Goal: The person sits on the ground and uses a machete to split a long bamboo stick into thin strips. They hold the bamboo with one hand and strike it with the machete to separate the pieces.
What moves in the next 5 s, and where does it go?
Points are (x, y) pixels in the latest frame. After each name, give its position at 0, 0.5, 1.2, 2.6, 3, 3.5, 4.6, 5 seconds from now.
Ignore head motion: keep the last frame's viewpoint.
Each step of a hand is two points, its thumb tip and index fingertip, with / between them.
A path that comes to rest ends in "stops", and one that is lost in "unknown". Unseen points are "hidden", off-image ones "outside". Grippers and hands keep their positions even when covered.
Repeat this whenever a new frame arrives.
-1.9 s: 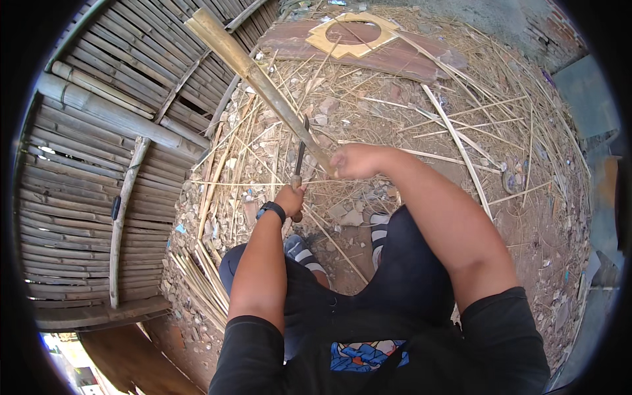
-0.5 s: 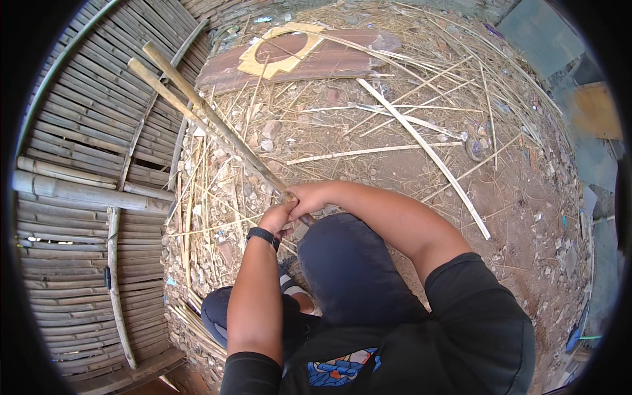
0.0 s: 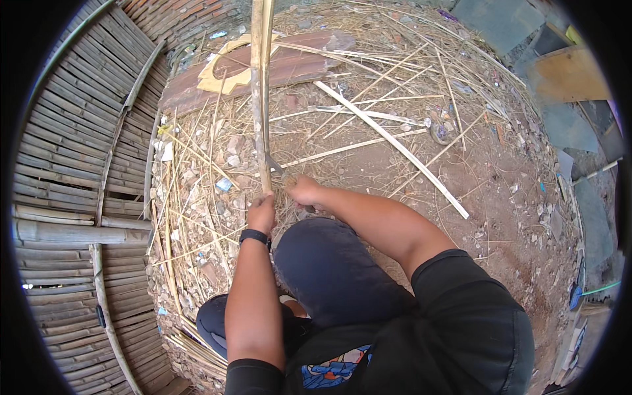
partly split bamboo stick: (261, 99) (450, 72) (379, 66) (382, 73) (425, 64) (395, 72) (431, 67) (377, 78)
machete with wooden handle: (278, 170) (450, 116) (394, 130) (398, 141) (420, 123) (408, 140) (422, 145) (404, 144)
left hand: (273, 192)/(272, 196) (171, 245)/(177, 240) (183, 258)/(188, 253) (180, 260)/(185, 255) (177, 263)/(182, 257) stops
right hand: (288, 191)/(292, 195) (450, 145)/(455, 148) (411, 163)/(416, 154) (413, 170)/(418, 162) (428, 176)/(431, 165) (425, 175)/(430, 165) (430, 182)/(433, 173) (423, 174)/(425, 167)

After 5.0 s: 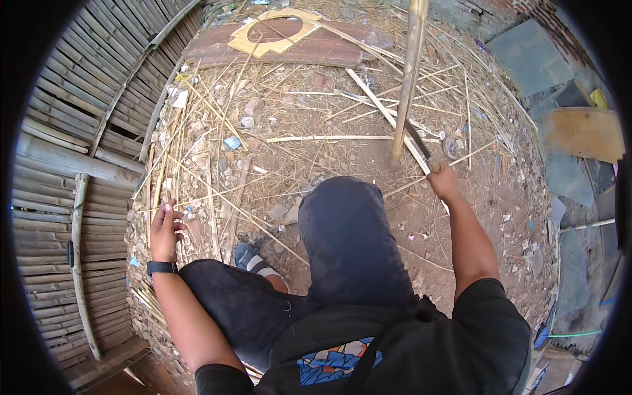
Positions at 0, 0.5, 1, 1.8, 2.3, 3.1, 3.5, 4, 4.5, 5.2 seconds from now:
partly split bamboo stick: (410, 77) (431, 84) (474, 63) (453, 56) (407, 97) (323, 61) (174, 123) (174, 152) (150, 170) (146, 179)
machete with wooden handle: (420, 143) (415, 178) (455, 124) (455, 128) (413, 160) (401, 151) (328, 133) (321, 129) (306, 139) (250, 188)
left hand: (169, 206)/(174, 201) (170, 206)/(176, 202) (166, 208)/(172, 203) (169, 208)/(174, 203) (169, 209)/(174, 205) (152, 145)/(155, 131) (63, 172)/(91, 158) (68, 220)/(80, 190) (68, 216)/(76, 197) (126, 170)/(129, 176)
right hand: (432, 175)/(434, 169) (419, 206)/(424, 199) (452, 176)/(455, 169) (457, 176)/(460, 172) (418, 187)/(419, 188) (423, 189)/(425, 176) (381, 151)/(380, 138) (377, 132)/(371, 120) (368, 142)/(362, 132) (286, 184)/(287, 175)

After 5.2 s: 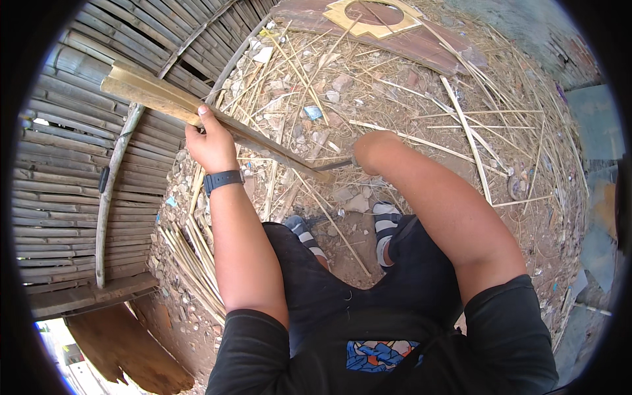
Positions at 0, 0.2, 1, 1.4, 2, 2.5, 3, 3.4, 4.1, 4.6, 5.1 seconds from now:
partly split bamboo stick: (225, 123) (223, 135) (214, 140) (217, 134) (219, 131) (236, 98) (242, 80) (251, 92) (222, 93) (246, 108) (264, 107)
machete with wooden handle: (336, 165) (349, 170) (335, 168) (339, 168) (349, 167) (357, 180) stops
left hand: (204, 107)/(203, 114) (192, 118)/(196, 124) (186, 127)/(187, 128) (192, 123)/(192, 129) (198, 119)/(195, 129) (237, 100)/(226, 99) (268, 94)/(255, 87) (268, 98)/(260, 89) (207, 52)/(163, 37) (192, 56)/(173, 49) (198, 52)/(173, 44)
right hand: (374, 172)/(375, 164) (387, 175)/(377, 165) (370, 175)/(375, 160) (370, 176)/(376, 158) (387, 171)/(383, 157) (345, 97)/(347, 79) (171, 59)/(139, 13) (154, 37)/(141, 39) (150, 58)/(127, 67) (178, 22)/(215, 21) outside

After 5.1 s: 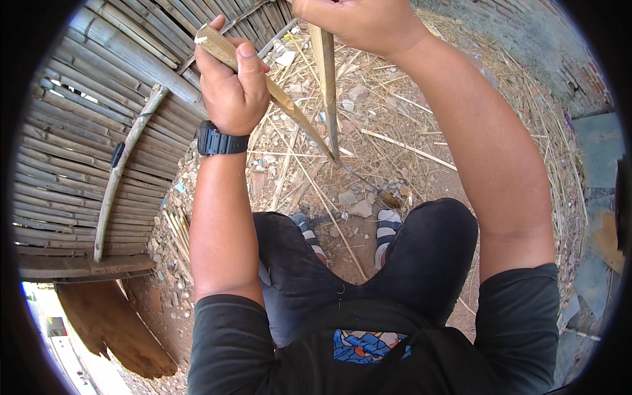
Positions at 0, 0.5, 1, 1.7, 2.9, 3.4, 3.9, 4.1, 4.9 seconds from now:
partly split bamboo stick: (301, 99) (306, 99) (295, 95) (302, 95) (280, 90) (278, 97) (283, 89) (275, 91) (327, 82)
machete with wooden handle: (368, 184) (368, 184) (368, 184) (368, 184) (360, 184) (370, 177) (381, 146) (413, 147) (416, 157)
left hand: (251, 43)/(227, 32) (246, 43)/(228, 36) (289, 45)/(252, 26) (294, 52)/(275, 36) (226, 32)/(213, 35) (216, 35)/(206, 40) (236, 27)/(220, 34) (224, 33)/(211, 40) (331, 48)/(311, 35)
right hand: outside/(328, 6) outside/(341, 6) (270, 2)/(288, 12) (256, 11)/(271, 16) (388, 208)/(392, 198) (403, 197)/(403, 191) (425, 160)/(425, 157) (446, 170)/(447, 166) outside

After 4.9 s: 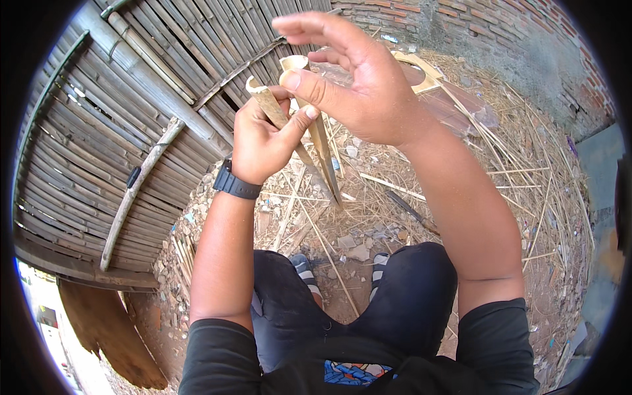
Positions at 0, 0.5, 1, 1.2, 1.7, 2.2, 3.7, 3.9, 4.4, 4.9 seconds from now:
partly split bamboo stick: (311, 143) (286, 153) (294, 157) (301, 149) (310, 150) (312, 153) (295, 166) (294, 168) (293, 166) (284, 169)
left hand: (313, 112)/(299, 98) (289, 125)/(281, 110) (285, 127)/(261, 128) (282, 119)/(262, 120) (278, 121)/(258, 120) (274, 128)/(254, 127) (229, 162)/(212, 166) (227, 166)/(208, 170) (225, 171)/(206, 176) (229, 159)/(211, 165)
right hand: (291, 76)/(289, 35) (253, 100)/(251, 92) (276, 58)/(299, 82) (301, 41)/(319, 65) (329, 33)/(339, 57) (331, 31)/(343, 56) (277, 35)/(298, 59) (277, 36)/(298, 60) (283, 36)/(300, 59) (245, 55)/(270, 76)

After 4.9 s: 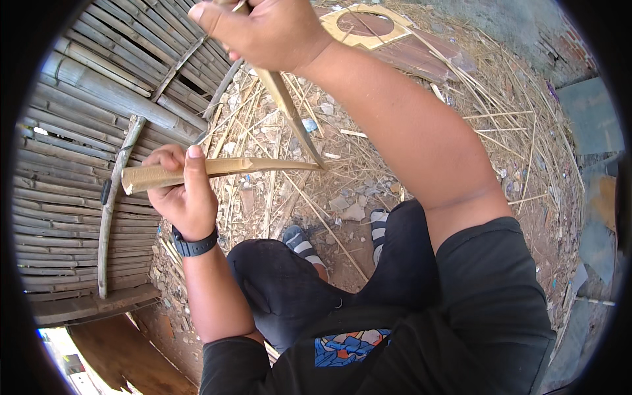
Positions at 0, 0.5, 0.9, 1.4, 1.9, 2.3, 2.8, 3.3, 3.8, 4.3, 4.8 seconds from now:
partly split bamboo stick: (265, 140) (268, 132) (279, 156) (272, 190) (266, 196) (296, 201) (295, 152) (286, 136) (263, 129) (251, 131) (250, 131)
left hand: (195, 144)/(176, 156) (245, 90)/(227, 85) (250, 88)/(237, 61) (212, 100)/(212, 84) (230, 129)/(220, 131) (251, 144)/(231, 148) (229, 66)/(223, 76) (230, 44)/(224, 56) (215, 43)/(210, 55) (206, 44)/(203, 54) (205, 43)/(204, 52)
right hand: (195, 12)/(230, 30) (162, 59)/(197, 48) (157, 50)/(197, 47) (158, 104)/(208, 100) (313, 124)/(367, 139) (409, 154)/(463, 175) (412, 72)/(453, 88) (419, 52)/(456, 70) (395, 36)/(434, 54) (379, 32)/(420, 49) (384, 34)/(429, 51)

